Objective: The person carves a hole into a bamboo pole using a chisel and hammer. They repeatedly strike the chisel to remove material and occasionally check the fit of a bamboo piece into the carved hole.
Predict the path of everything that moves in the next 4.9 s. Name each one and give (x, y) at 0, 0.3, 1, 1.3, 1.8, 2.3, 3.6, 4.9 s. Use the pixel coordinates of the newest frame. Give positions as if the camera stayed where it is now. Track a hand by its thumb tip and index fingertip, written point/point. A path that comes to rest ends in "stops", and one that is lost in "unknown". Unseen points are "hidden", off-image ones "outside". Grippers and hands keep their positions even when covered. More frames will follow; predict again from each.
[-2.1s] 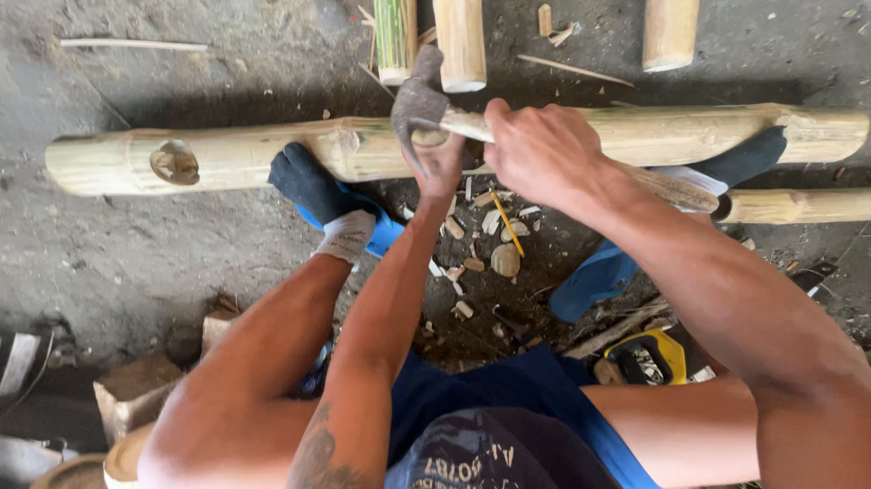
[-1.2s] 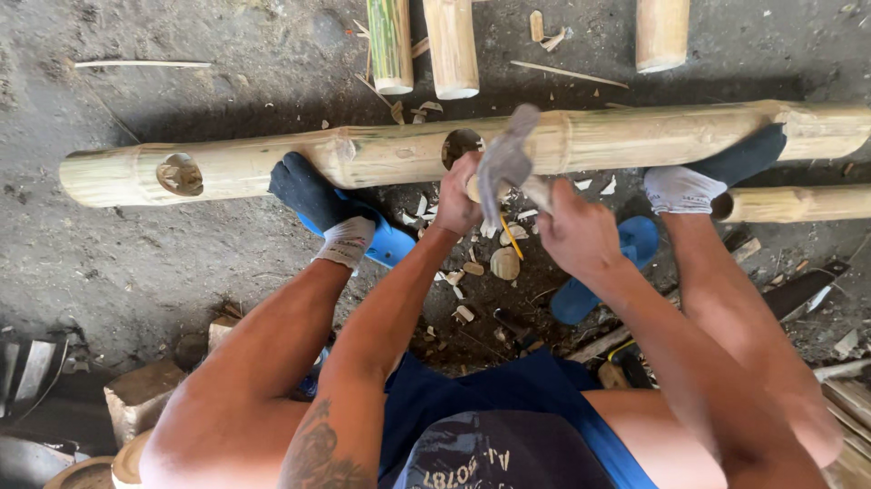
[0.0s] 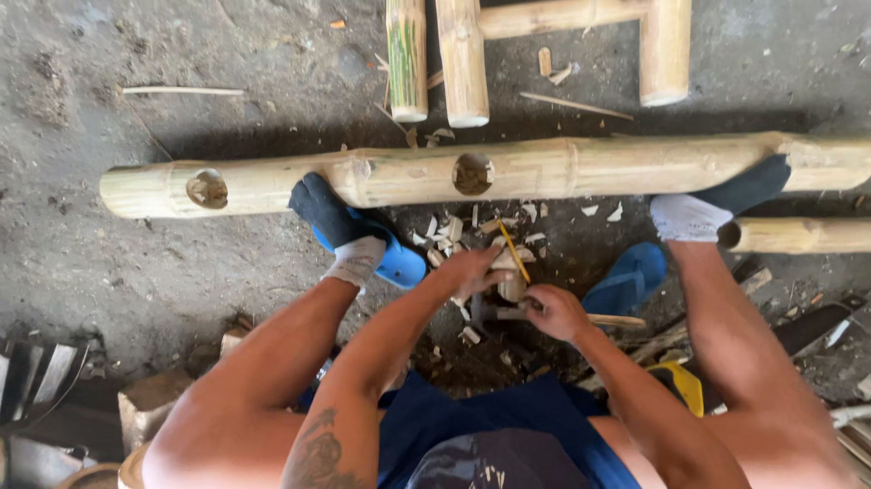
claw hammer with wooden handle: (524, 314) (526, 311) (526, 311) (526, 311) (526, 311) (526, 311) (783, 156) hidden
gouge chisel with wooden handle: (497, 265) (464, 277) stops
ladder-like bamboo frame: (561, 16) (561, 16) outside (700, 23) (719, 124) (763, 118) (717, 291) (772, 338)
left hand: (515, 277)/(503, 251) (511, 204)/(508, 200) (486, 136)/(443, 107) (495, 147)/(434, 82) (515, 161)/(455, 87) (530, 155)/(469, 63) (569, 194)/(504, 66) (591, 436)/(631, 430)
right hand: (527, 302)/(527, 289) (531, 162)/(529, 163) (550, 36)/(535, 42) (566, 92)/(573, 82) (567, 150)/(572, 138) (530, 194)/(540, 179) (826, 264)/outside (559, 265)/(566, 265)

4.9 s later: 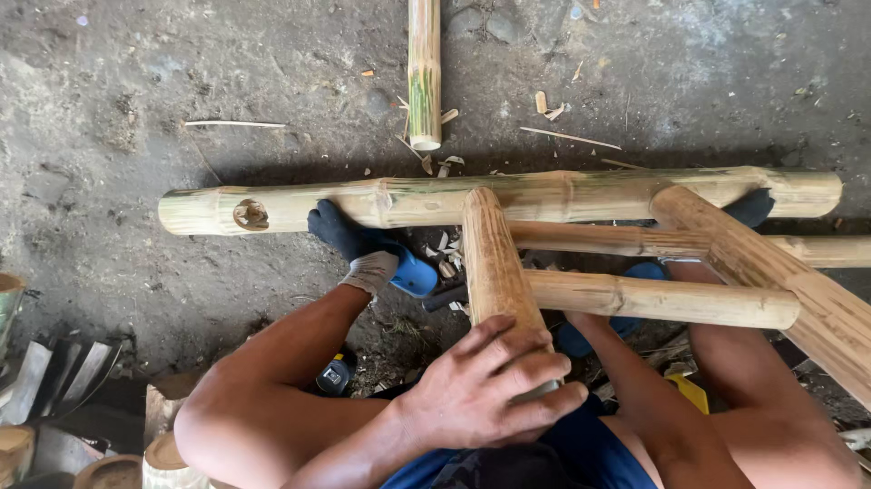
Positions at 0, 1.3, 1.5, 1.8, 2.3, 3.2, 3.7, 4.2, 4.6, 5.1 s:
claw hammer with wooden handle: hidden (576, 282) (576, 282) (576, 282) (576, 282) (562, 285) (494, 246) (520, 268) (572, 274) (584, 294)
ladder-like bamboo frame: (640, 278) (372, 131) (380, 120) (398, 119) (379, 151) (392, 158) (402, 156) (397, 157) (414, 139) (405, 141)
yellow pencil: (508, 266) (508, 266) (508, 266) (508, 266) (508, 266) (508, 266) (508, 266) (508, 266) (508, 266) (503, 246)
left hand: (554, 406)/(577, 390) (487, 147)/(466, 84) (537, 115)/(499, 37) (552, 140)/(502, 78) (566, 173)/(538, 91) (565, 182)/(532, 110) (567, 184)/(533, 110) (567, 182)/(533, 109) (545, 199)/(546, 179) (526, 195)/(511, 163)
right hand: (559, 283)/(566, 284) (702, 123)/(620, 107) (714, 125)/(644, 105) (629, 120)/(598, 103) (619, 166)/(598, 152) (561, 297)/(569, 283) (487, 259)/(492, 232) (516, 277)/(524, 265) (556, 268)/(559, 263) (512, 262)/(512, 256)

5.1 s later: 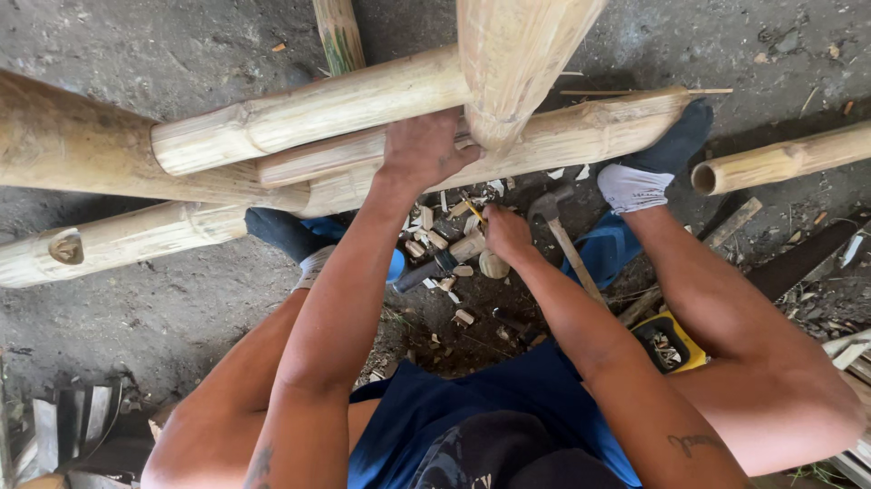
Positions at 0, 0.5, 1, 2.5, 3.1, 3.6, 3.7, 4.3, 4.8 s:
ladder-like bamboo frame: (333, 122) (333, 243) (355, 288) (305, 219) (317, 149) (316, 152) (324, 152) (359, 135) (370, 156)
yellow pencil: (475, 212) (567, 193) (514, 121) (543, 152) (491, 199) (550, 165) (564, 169) (532, 234) (532, 286)
left hand: (480, 161)/(461, 126) (483, 208)/(465, 172) (457, 219)/(464, 196) (444, 175)/(450, 152) (464, 163)/(457, 144) (461, 163)/(453, 147) (464, 162)/(454, 143) (432, 161)/(421, 144) outside/(16, 204)
right hand: (489, 225)/(489, 217) (541, 206)/(547, 203) (510, 126)/(509, 124) (528, 153)/(526, 151) (490, 198)/(484, 178) (545, 163)/(528, 160) (572, 156)/(549, 162) (531, 215)/(530, 235) (583, 81)/(564, 56)

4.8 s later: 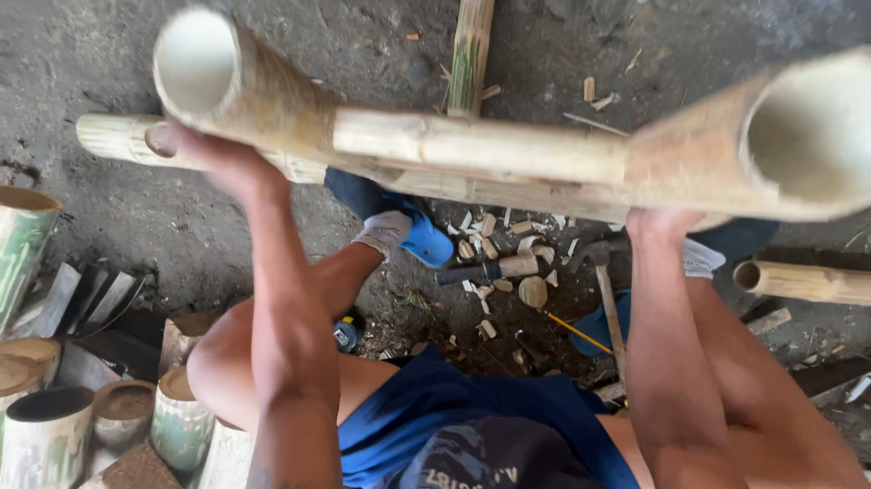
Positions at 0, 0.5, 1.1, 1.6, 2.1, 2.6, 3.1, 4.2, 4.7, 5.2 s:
claw hammer with wooden handle: (608, 306) (608, 306) (608, 306) (608, 306) (608, 306) (608, 306) (608, 306) (608, 306) (634, 289) hidden
ladder-like bamboo frame: (476, 152) (523, 165) (493, 153) (634, 73) (747, 67) (713, 29) stops
yellow pencil: (578, 333) (578, 333) (578, 333) (578, 333) (578, 333) (578, 333) (578, 333) (578, 333) (608, 311) (625, 222)
chisel with black-wrapped handle: (536, 353) (536, 353) (536, 353) (536, 353) (536, 353) (536, 353) hidden (536, 355) (570, 333) (639, 291)
left hand: (170, 132)/(209, 84) (219, 114)/(260, 74) (225, 131)/(281, 112) outside outside (784, 238)/(807, 222) (869, 314)/outside (584, 246)/(581, 248) (586, 312)/(600, 301) (625, 203)/(642, 177)
right hand: (734, 147)/(717, 121) (757, 163)/(718, 139) (757, 178)/(712, 159) outside outside outside outside (534, 365)/(540, 350) (640, 312)/(645, 305) (673, 259)/(654, 246)

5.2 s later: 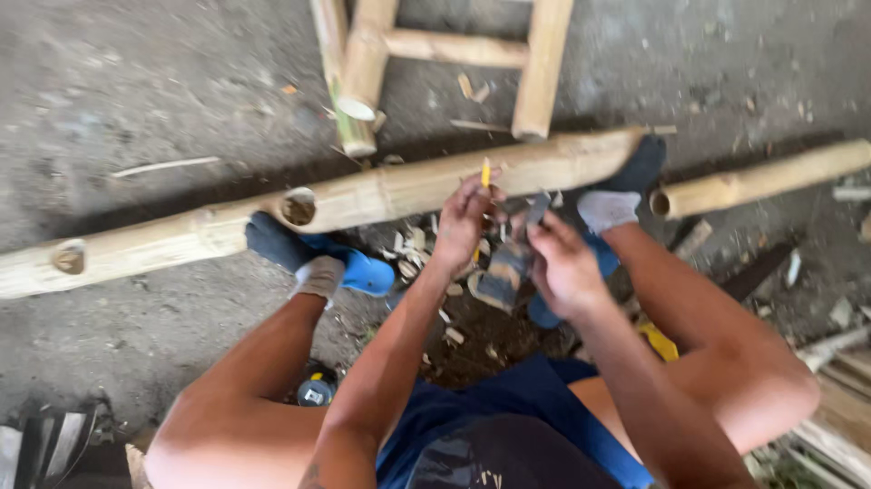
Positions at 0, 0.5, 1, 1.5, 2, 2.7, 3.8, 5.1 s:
yellow pencil: (483, 204) (459, 218) (431, 207) (442, 206) (433, 195) (447, 208) (443, 212) (441, 218)
chisel with black-wrapped handle: (514, 258) (496, 279) (465, 295) (461, 285) (455, 266) (465, 275) stops
left hand: (487, 188)/(493, 162) (501, 217)/(503, 216) (447, 203)/(457, 146) (453, 211)/(462, 160) (440, 194)/(450, 161) (446, 208)/(461, 179) (447, 220)/(453, 170) (451, 218)/(458, 184)
right hand: (531, 221)/(516, 216) (493, 250)/(489, 235) (492, 284)/(482, 231) (482, 268)/(481, 204) (471, 249)/(471, 193) (475, 259)/(479, 208) (484, 264)/(478, 211) (484, 268)/(483, 217)

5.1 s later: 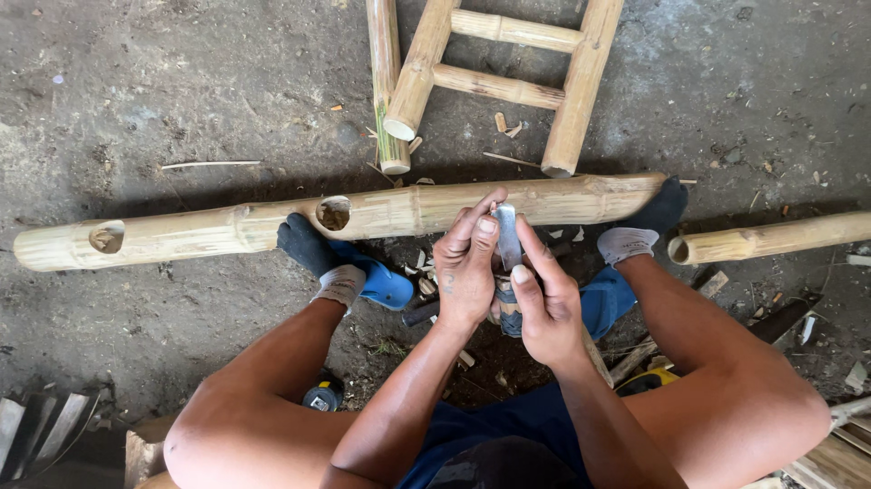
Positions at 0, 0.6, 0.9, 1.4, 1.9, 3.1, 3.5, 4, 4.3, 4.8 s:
left hand: (494, 219)/(501, 191) (493, 221)/(498, 183) (491, 222)/(497, 180) (487, 224)/(486, 179) (494, 226)/(507, 192) (499, 229)/(498, 187) (499, 228)/(508, 201) (496, 229)/(503, 194) (496, 230)/(497, 190) (501, 235)/(511, 202)

